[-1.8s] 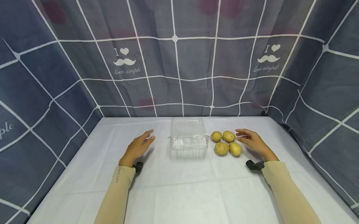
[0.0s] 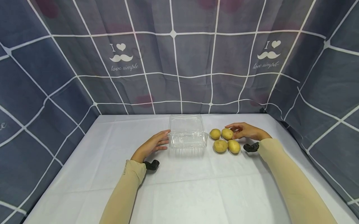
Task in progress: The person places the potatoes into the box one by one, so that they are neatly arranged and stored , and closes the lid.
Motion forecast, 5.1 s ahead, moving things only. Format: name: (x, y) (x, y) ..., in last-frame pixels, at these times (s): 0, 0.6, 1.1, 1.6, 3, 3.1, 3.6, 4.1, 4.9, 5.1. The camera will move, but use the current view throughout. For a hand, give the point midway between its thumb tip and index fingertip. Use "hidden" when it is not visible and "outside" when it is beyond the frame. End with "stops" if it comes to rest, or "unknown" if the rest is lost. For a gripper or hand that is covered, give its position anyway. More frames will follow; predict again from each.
yellow potato: (227, 134) (227, 134) (228, 133) (230, 132) (230, 130) (229, 130) (228, 130) (225, 131) (219, 132) (217, 133)
left hand: (167, 133) (168, 134) (168, 136) (169, 138) (172, 141) stops
right hand: (228, 134) (228, 134) (229, 133) (231, 132) (230, 130) (230, 130) (228, 130) (227, 131) (220, 132) (218, 133)

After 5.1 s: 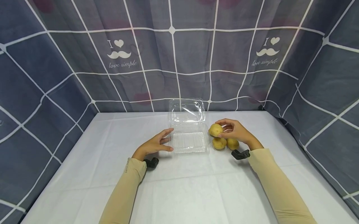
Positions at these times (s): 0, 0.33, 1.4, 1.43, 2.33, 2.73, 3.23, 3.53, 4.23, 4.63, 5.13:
yellow potato: (216, 130) (213, 131) (203, 132) (202, 132) (194, 133) (190, 135) (185, 137) (183, 138) (181, 141) (179, 142) (179, 143)
right hand: (217, 130) (214, 131) (203, 132) (203, 132) (194, 134) (190, 136) (185, 137) (183, 139) (180, 141) stops

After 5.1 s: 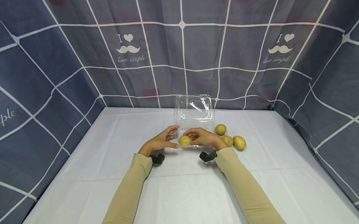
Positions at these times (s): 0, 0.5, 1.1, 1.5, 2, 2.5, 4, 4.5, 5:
right hand: (186, 141) (185, 141) (186, 140) (185, 138) (189, 129) (195, 127) (213, 133) (224, 129) (231, 129)

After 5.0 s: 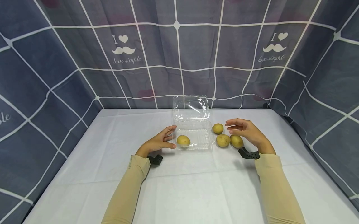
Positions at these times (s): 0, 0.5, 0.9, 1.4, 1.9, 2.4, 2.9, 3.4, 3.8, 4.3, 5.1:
yellow potato: (237, 141) (237, 141) (237, 141) (237, 141) (237, 141) (237, 141) (237, 141) (238, 140) (238, 137) (237, 133) (227, 130)
right hand: (228, 128) (232, 129) (234, 131) (238, 133) (238, 139) (238, 141) (238, 141) (238, 140) (238, 137) (236, 133) (229, 130)

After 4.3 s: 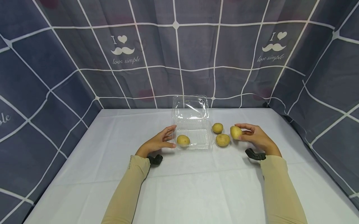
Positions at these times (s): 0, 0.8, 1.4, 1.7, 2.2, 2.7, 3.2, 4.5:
yellow potato: (236, 133) (227, 130) (221, 131) (219, 131) (215, 130) (210, 130) (208, 129) (196, 128)
right hand: (236, 133) (228, 130) (222, 131) (220, 131) (216, 129) (211, 129) (208, 129) (196, 127)

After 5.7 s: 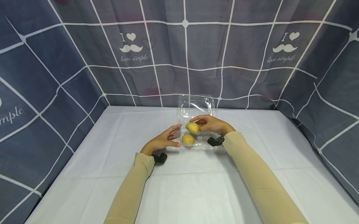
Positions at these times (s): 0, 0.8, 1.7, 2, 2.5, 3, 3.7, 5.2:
right hand: (192, 128) (190, 129) (189, 129) (190, 131) (191, 129) (193, 127) (198, 123) (223, 129)

